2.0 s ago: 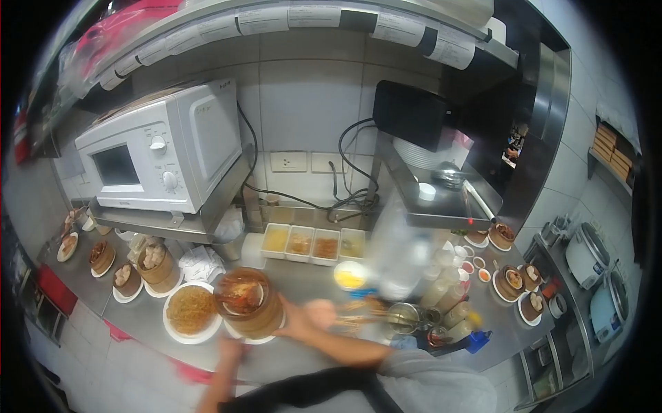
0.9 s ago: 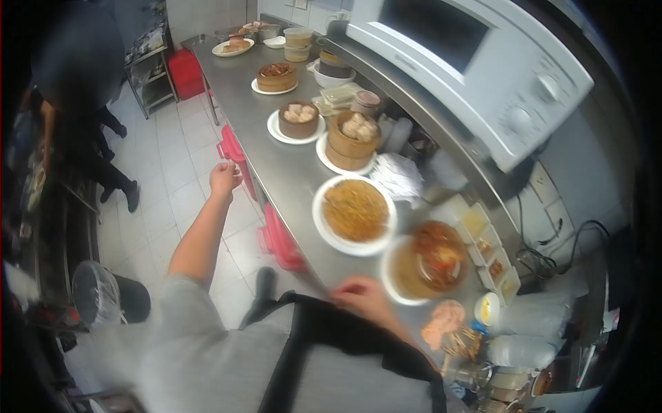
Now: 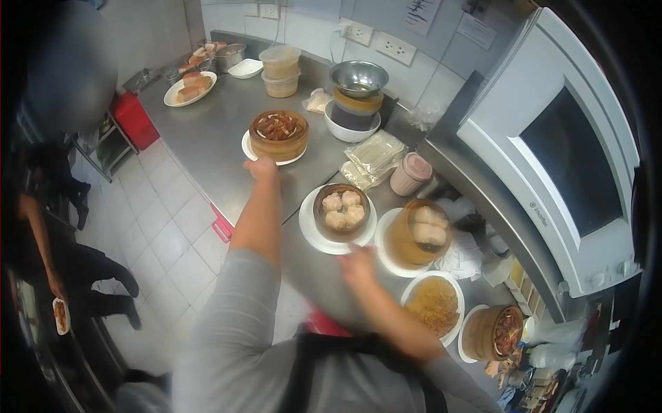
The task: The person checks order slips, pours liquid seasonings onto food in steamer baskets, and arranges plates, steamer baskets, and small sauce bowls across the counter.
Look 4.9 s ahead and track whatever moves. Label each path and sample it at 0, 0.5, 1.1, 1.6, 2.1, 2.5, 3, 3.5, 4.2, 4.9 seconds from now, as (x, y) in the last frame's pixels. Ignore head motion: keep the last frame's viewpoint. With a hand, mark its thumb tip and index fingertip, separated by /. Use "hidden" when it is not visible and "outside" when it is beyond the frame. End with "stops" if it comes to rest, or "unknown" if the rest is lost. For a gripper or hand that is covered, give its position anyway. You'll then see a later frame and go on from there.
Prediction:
single bamboo steamer of chicken feet on a plate: (277, 137) (245, 194) (304, 314) (459, 412) outside outside outside outside outside (527, 411)
dark steamer of four dumplings on a plate: (340, 214) (336, 251) (414, 366) outside outside outside (525, 396) (529, 382) stops
left hand: (261, 159)/(253, 160) (208, 203)/(209, 199) (289, 309)/(299, 295) (465, 405)/(467, 397) outside (539, 405)/(536, 403) outside outside outside/(519, 411) outside
right hand: (348, 246)/(359, 241) (349, 288)/(356, 265) (428, 404)/(443, 378) outside outside outside (527, 412)/(530, 405) outside outside outside/(545, 411)

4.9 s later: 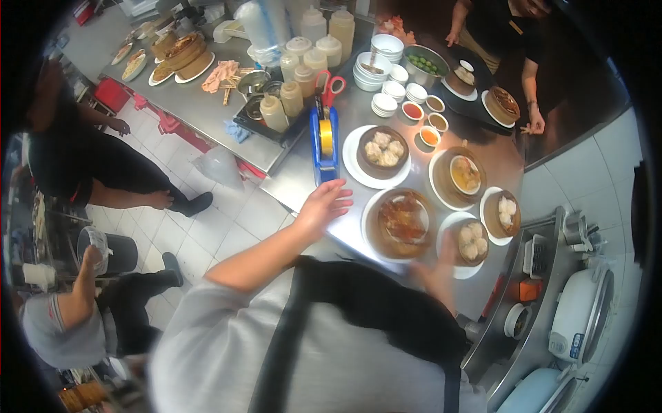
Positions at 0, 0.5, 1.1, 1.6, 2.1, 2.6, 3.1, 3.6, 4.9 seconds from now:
translucent squeeze bottle of seasoning: (291, 62) (282, 57) outside (433, 145) (442, 154) (428, 123) (282, 39) (291, 67) (291, 67)
wooden clothespin: (372, 68) (372, 68) (372, 68) (372, 68) (372, 68) (372, 68) (372, 68) (370, 61) (424, 157)
left hand: (339, 187)/(344, 183) (182, 132)/(188, 126) (169, 104)/(174, 99) (183, 111)/(189, 107) (187, 127)/(192, 122) (176, 130)/(181, 124) (169, 115)/(173, 111) (177, 106)/(181, 103) (273, 176)/(282, 171)
right hand: (418, 262)/(449, 230) (284, 61)/(285, 44) outside (422, 139)/(413, 122) (420, 149)/(414, 132) (410, 130)/(419, 108) (274, 52)/(280, 27) (364, 40)/(365, 40) (435, 149)/(436, 151)

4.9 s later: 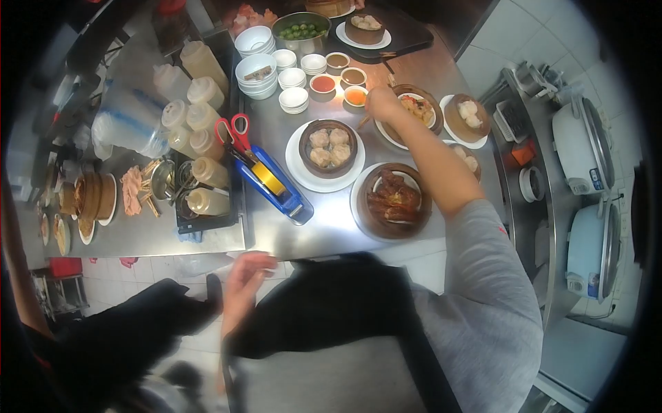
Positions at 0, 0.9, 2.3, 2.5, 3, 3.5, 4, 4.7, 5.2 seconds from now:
single bamboo steamer of chicken feet on a plate: (392, 200) (375, 212) (314, 229) (284, 221) (281, 218) (279, 215) (278, 222) stops
dark steamer of four dumplings on a plate: (328, 150) (328, 150) (328, 150) (328, 150) (328, 148) (371, 208) (370, 202) stops
wooden clothespin: (365, 121) (364, 127) (364, 127) (364, 127) (364, 127) (364, 127) (364, 127) (340, 163) hidden
left hand: (263, 271)/(264, 256) (341, 229)/(338, 229) (289, 262)/(285, 249) (274, 261)/(267, 248) (273, 260)/(262, 248) (276, 257)/(264, 245) (332, 269)/(335, 259) (361, 254)/(365, 246) (288, 290)/(296, 279)
right hand: (372, 107)/(373, 107) (419, 229)/(416, 226) (348, 253)/(351, 246) (335, 241)/(333, 238) (351, 173)/(363, 161) (397, 227)/(403, 208) (394, 170)/(395, 160) (338, 159)/(329, 147) (180, 261)/(156, 262)

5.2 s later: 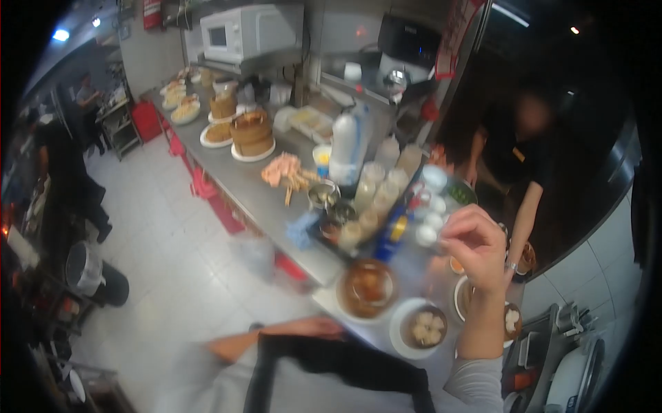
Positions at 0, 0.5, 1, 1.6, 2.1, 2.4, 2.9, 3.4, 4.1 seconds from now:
white paper order slip: hidden outside outside (244, 176) (246, 179) (247, 179) (249, 181) (292, 0) outside
left hand: (337, 332)/(343, 332) (181, 240)/(187, 240) (192, 173)/(197, 174) (235, 180)/(240, 171) (236, 188)/(241, 180) (236, 189)/(240, 182) (224, 172)/(223, 168) (233, 179)/(235, 170) (232, 175)/(233, 166)
right hand: (443, 242)/(447, 233) outside outside (250, 192)/(257, 181) (249, 192)/(257, 183) (250, 192)/(257, 182) (251, 191)/(257, 181) (308, 8)/(302, 5) outside

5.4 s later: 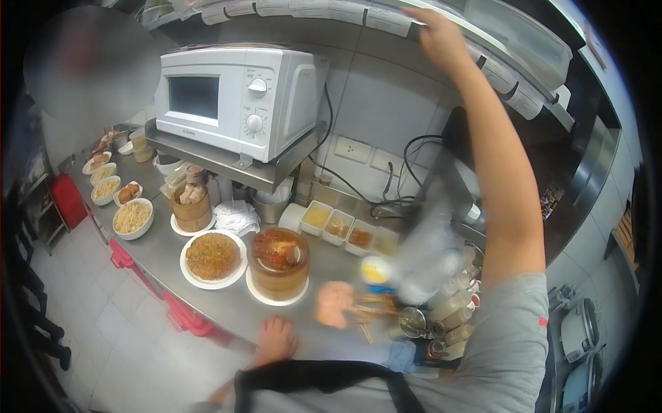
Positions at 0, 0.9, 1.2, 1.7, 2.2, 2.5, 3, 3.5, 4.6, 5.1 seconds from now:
stacked bamboo steamers of dumplings on a plate: (192, 209) (192, 209) (192, 209) (192, 209) (192, 209) (192, 209) (192, 209) (192, 209) (179, 199) (185, 261)
right hand: (422, 28)/(404, 9) (426, 53)/(423, 40) (425, 48)/(425, 37) (433, 48)/(430, 36) (434, 48)/(430, 35) (430, 46)/(433, 36) (351, 279)/(356, 272) (209, 226)/(207, 231) (188, 196)/(203, 196) (173, 294)/(206, 252)

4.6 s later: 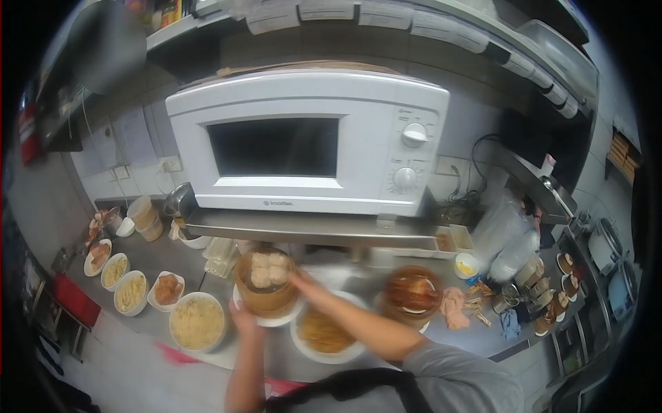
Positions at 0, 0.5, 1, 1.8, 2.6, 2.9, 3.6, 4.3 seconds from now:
stacked bamboo steamers of dumplings on a plate: (267, 284) (334, 352) (450, 363) (475, 338) (472, 340) (474, 339) (472, 336) (470, 320)
left hand: (241, 301)/(236, 293) (298, 369)/(288, 357) (416, 373)/(415, 368) (444, 46)/(460, 27) (463, 38)/(482, 38) (474, 43)/(492, 40) (465, 343)/(472, 334) (403, 340)/(387, 339)
right hand: (289, 280)/(293, 268) (363, 395)/(374, 336) (462, 395)/(478, 351) (496, 354)/(505, 335) (490, 354)/(499, 342) (491, 352)/(502, 338) (484, 360)/(493, 332) (486, 340)/(492, 324)

